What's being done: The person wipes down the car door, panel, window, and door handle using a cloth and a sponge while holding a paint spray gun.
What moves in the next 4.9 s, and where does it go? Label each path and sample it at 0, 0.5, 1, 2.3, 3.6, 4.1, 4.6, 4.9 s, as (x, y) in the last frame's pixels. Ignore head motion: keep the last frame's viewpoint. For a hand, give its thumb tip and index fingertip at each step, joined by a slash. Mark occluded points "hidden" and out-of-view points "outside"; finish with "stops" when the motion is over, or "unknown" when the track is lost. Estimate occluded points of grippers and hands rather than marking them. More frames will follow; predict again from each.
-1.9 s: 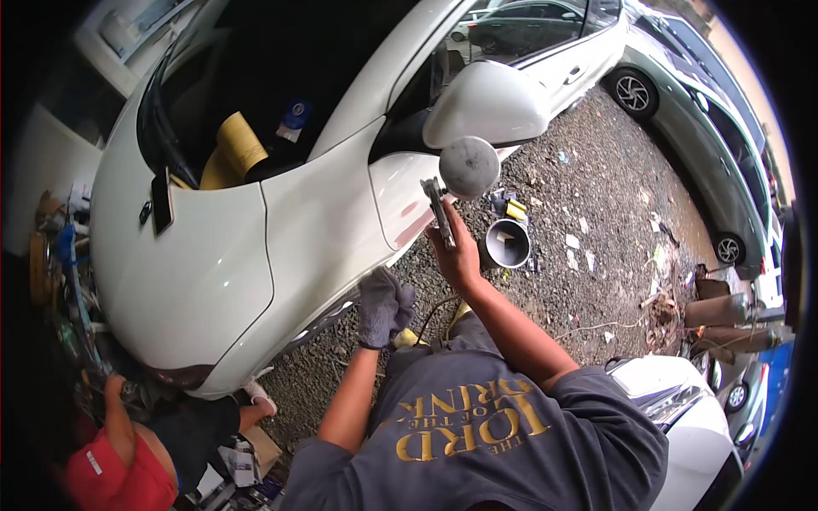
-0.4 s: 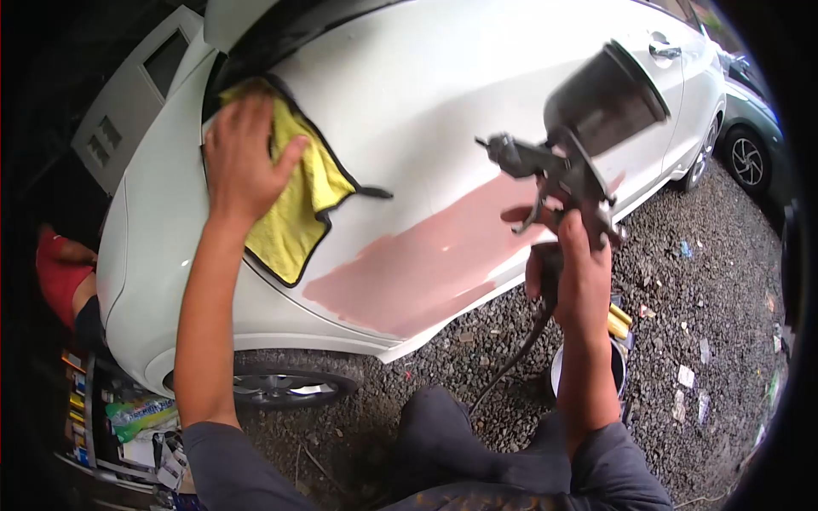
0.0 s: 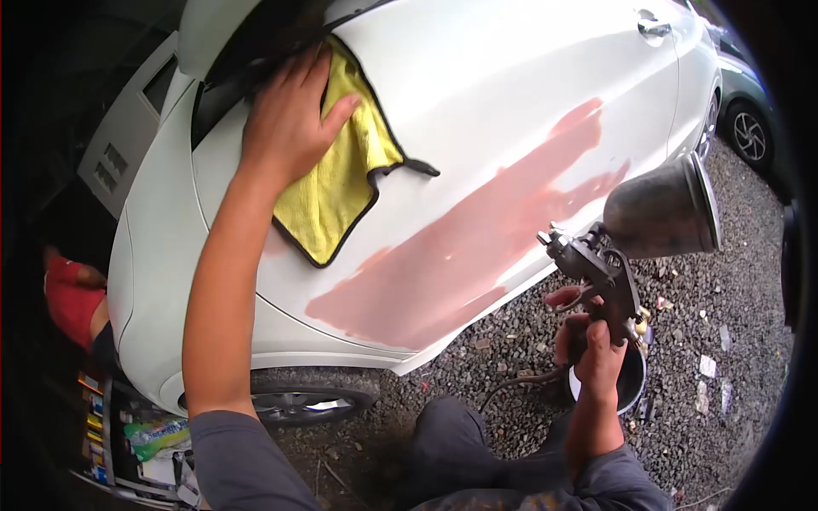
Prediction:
metal paint spray gun: (620, 249) (623, 264) (620, 279) (486, 338) (275, 286) (490, 325) (575, 323) (588, 313)
yellow and grey microfiber cloth: (335, 166) (430, 213) (468, 324) (386, 407) (173, 324) (194, 277) (339, 342) (323, 343)
left hand: (352, 93)/(323, 49) (442, 181)/(460, 151) (452, 336)/(468, 322) (383, 401)/(380, 385) (192, 323)/(164, 317) (219, 279)/(197, 259) (365, 349)/(352, 336) (350, 343)/(319, 334)
right hand: (602, 325)/(578, 283) (602, 322)/(589, 285) (601, 336)/(589, 302) (493, 381)/(494, 355) (296, 360)/(318, 334) (465, 402)/(473, 364) (548, 359)/(555, 338) (563, 348)/(563, 339)

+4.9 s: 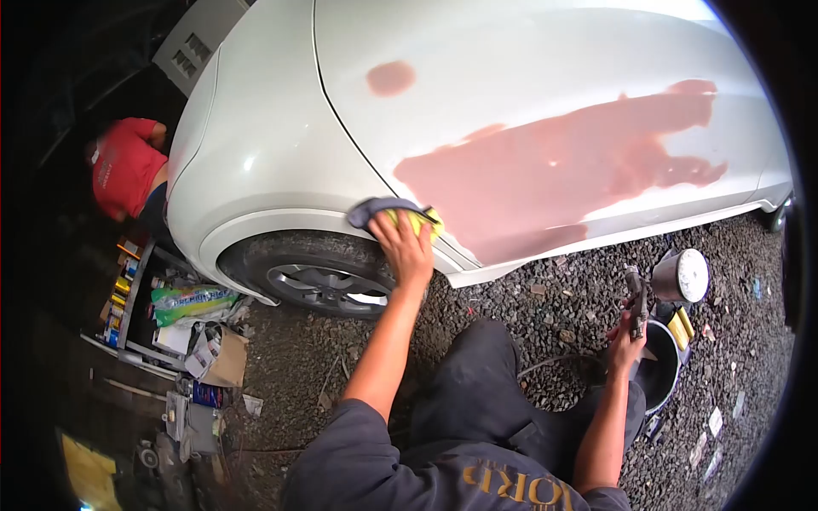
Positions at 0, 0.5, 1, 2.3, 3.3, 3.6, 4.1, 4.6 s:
metal paint spray gun: (658, 286) (664, 286) (676, 296) (670, 292) stops
yellow and grey microfiber cloth: (397, 217) (235, 188) (270, 211) (452, 272) (402, 247) (421, 250) (433, 258) (423, 257)
left hand: (425, 225)/(396, 207) (236, 182)/(215, 179) (271, 205)/(252, 212) (462, 276)/(441, 269) (402, 240)/(378, 231) (419, 246)/(402, 233) (430, 252)/(411, 242) (423, 254)/(409, 241)
right hand: (626, 312)/(628, 303) (636, 312)/(633, 306) (648, 316)/(645, 310) (639, 315)/(638, 310) stops

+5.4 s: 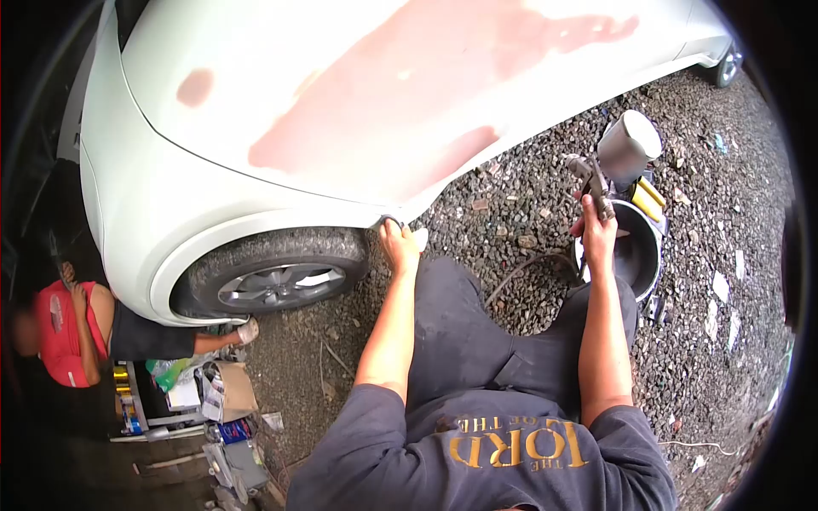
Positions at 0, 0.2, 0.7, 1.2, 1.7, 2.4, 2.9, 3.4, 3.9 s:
metal paint spray gun: (611, 164) (613, 163) (609, 161) (598, 162) (575, 163) (451, 185) (428, 198) (411, 210) (408, 203)
yellow and grey microfiber cloth: (406, 231) (414, 230) (408, 225) (451, 202) (418, 223) (429, 252) stops
left hand: (405, 226)/(388, 219) (415, 225)/(400, 217) (413, 228)/(403, 212) (452, 201)/(447, 182) (418, 222)/(412, 203) (425, 243)/(413, 228) (422, 240)/(407, 226) (415, 243)/(399, 229) (415, 237)/(406, 228)
right hand: (585, 197)/(579, 196) (587, 196)/(581, 198) (585, 195)/(578, 196) (576, 197)/(572, 199) (548, 202)/(550, 187) (479, 222)/(470, 194) (461, 231)/(452, 205) (445, 236)/(437, 213) (439, 237)/(434, 214)

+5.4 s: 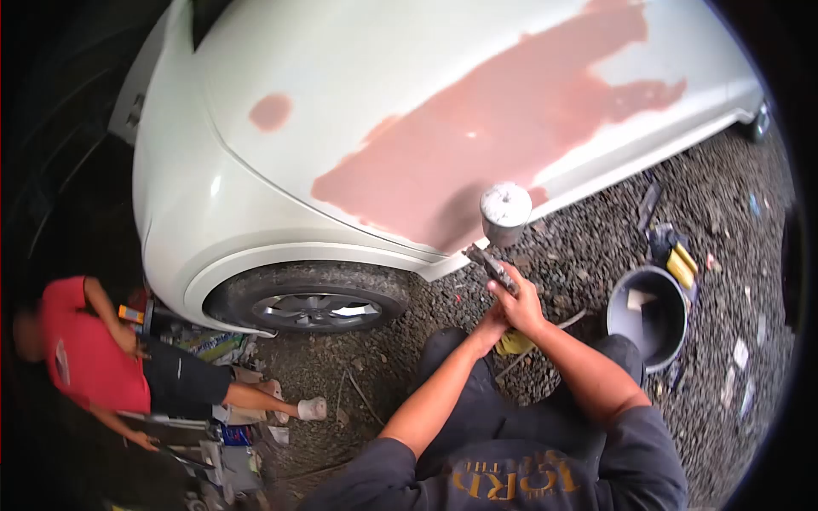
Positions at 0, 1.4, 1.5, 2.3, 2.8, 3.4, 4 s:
metal paint spray gun: (498, 233) (594, 225) (598, 222) (645, 213) (674, 214) (673, 202) (666, 197)
yellow and grey microfiber cloth: (514, 342) (506, 332) (506, 333) (511, 215) (620, 107) (611, 63) (345, 128)
left hand: (516, 311)/(517, 293) (502, 303)/(509, 311) (501, 300)/(510, 313) (505, 234)/(520, 221) (615, 145)/(623, 128) (602, 95)/(623, 87) (375, 148)/(380, 119)
right hand: (489, 285)/(496, 264) (576, 237)/(562, 242) (580, 234)/(565, 239) (623, 221)/(607, 224) (652, 219)/(635, 217) (644, 214)/(636, 215) (636, 213)/(630, 214)

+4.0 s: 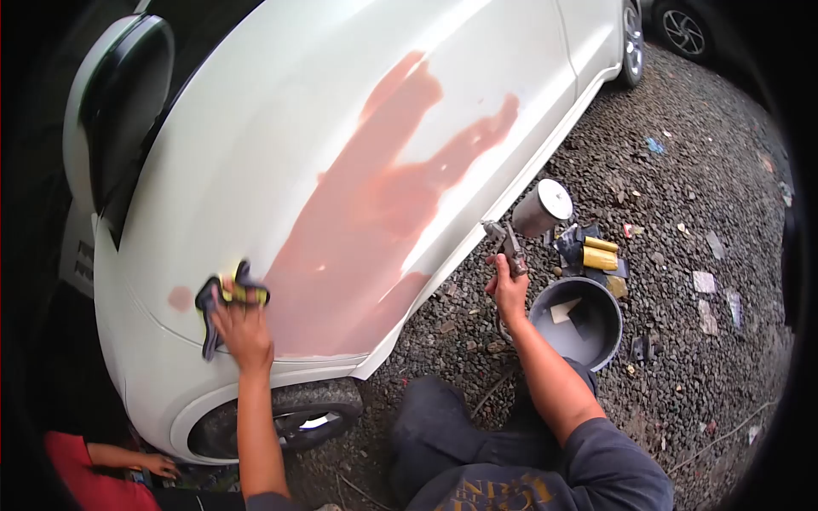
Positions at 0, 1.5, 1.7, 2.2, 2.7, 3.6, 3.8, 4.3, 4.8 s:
metal paint spray gun: (525, 224) (491, 247) (484, 250) (491, 242) (493, 243) (482, 244) (493, 245) (704, 374) (724, 436)
yellow and grey microfiber cloth: (230, 299) (306, 361) (176, 343) (162, 391) (139, 392) (151, 200) (202, 112) hidden hidden
left hand: (256, 306)/(251, 284) (330, 350)/(299, 353) (196, 334)/(169, 332) (167, 378)/(155, 378) (147, 387)/(140, 383) (165, 198)/(155, 175) (193, 121)/(179, 108) (265, 62)/(255, 27) (262, 55)/(249, 26)
right hand: (499, 256)/(497, 257) (483, 270)/(476, 270) (480, 273)/(472, 274) (487, 270)/(480, 268) (486, 270)/(480, 268) (472, 282)/(472, 275) (478, 279)/(470, 275) (684, 352)/(682, 344) (716, 409)/(718, 409)

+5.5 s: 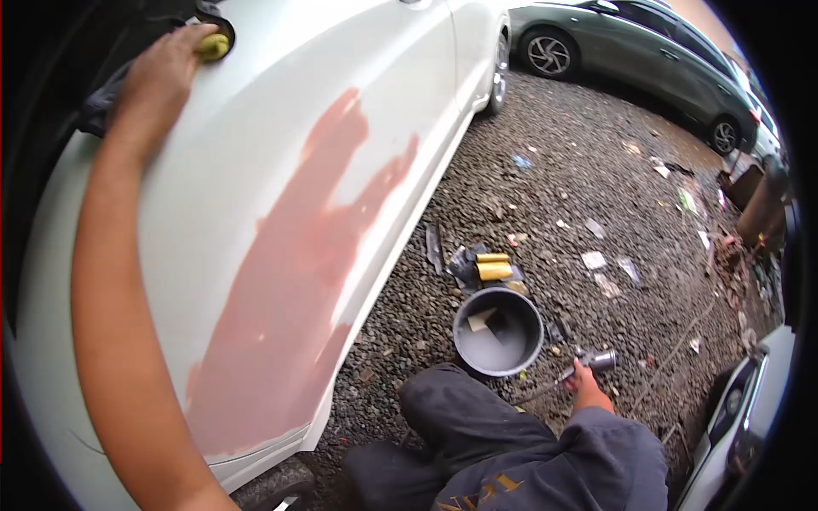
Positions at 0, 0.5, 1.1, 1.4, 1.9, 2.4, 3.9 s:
yellow and grey microfiber cloth: (204, 49) (245, 16) (342, 43) (410, 36) (386, 62) (436, 59) (386, 257)
left hand: (192, 51)/(205, 26) (234, 33)/(250, 6) unknown
right hand: (575, 356)/(574, 363) (450, 188)/(405, 190) (307, 74)/(321, 31) (404, 19)/(420, 9) (364, 70)/(371, 41) (453, 44)/(454, 42) (384, 240)/(401, 227)

